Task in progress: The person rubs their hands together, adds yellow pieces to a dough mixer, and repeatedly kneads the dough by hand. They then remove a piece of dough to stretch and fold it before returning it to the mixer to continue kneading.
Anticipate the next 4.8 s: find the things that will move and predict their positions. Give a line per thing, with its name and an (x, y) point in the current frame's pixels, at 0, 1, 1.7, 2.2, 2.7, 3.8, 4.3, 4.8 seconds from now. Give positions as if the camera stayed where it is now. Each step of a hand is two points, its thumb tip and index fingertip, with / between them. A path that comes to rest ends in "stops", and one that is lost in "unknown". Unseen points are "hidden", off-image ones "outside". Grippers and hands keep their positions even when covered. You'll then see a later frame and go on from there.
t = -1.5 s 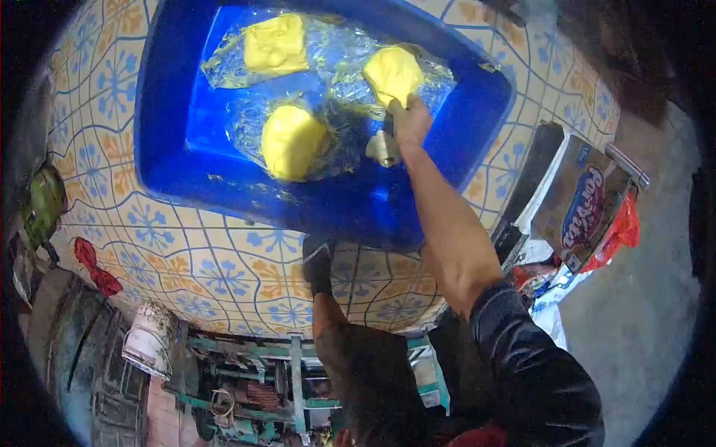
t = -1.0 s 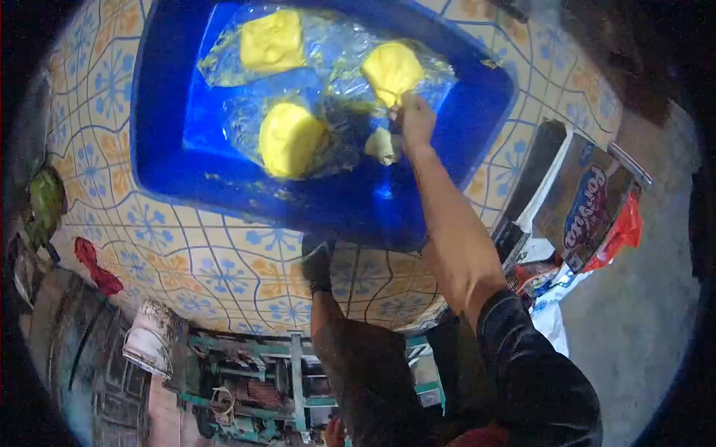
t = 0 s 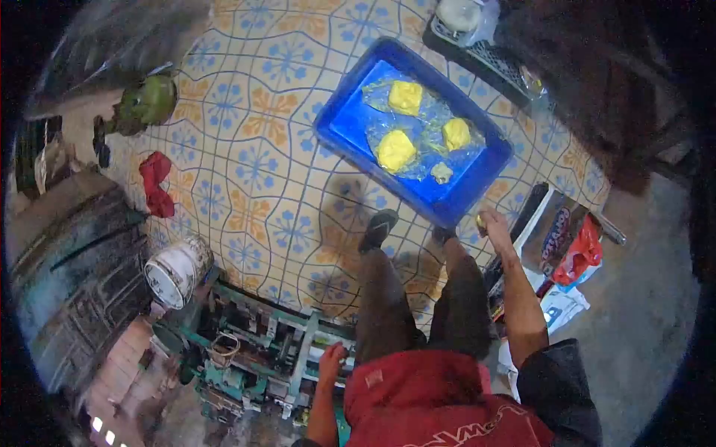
small piece of yellow margarine: (481, 221) hidden hidden (281, 431) outside outside stops
left hand: (340, 347)/(342, 346) (287, 379)/(292, 375) (340, 392)/(347, 384) (424, 392)/(422, 387) (440, 409)/(442, 399) outside stops
right hand: (484, 211)/(478, 217) (387, 288)/(391, 290) (203, 322)/(211, 313) (281, 437)/(281, 432) outside outside outside outside

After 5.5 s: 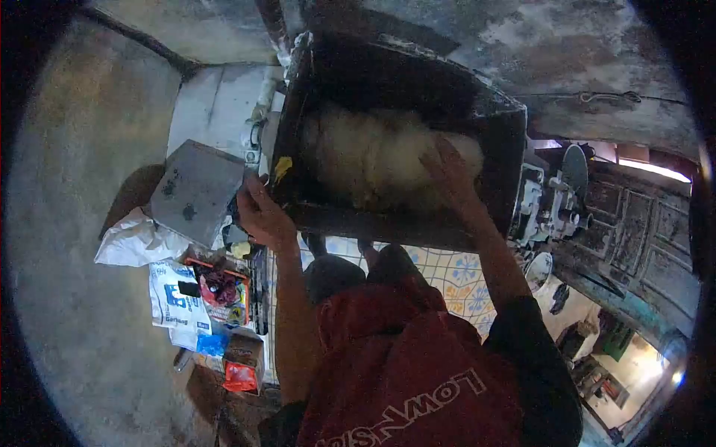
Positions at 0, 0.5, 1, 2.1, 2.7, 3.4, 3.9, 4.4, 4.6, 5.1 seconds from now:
right hand: (421, 163)/(430, 139) (326, 196)/(345, 173) (276, 171)/(278, 167) (469, 172)/(466, 165) (463, 166)/(466, 156) (422, 196)/(415, 178) (469, 168)/(471, 156) (423, 164)/(428, 146) (354, 173)/(363, 148) (333, 156)/(324, 155)

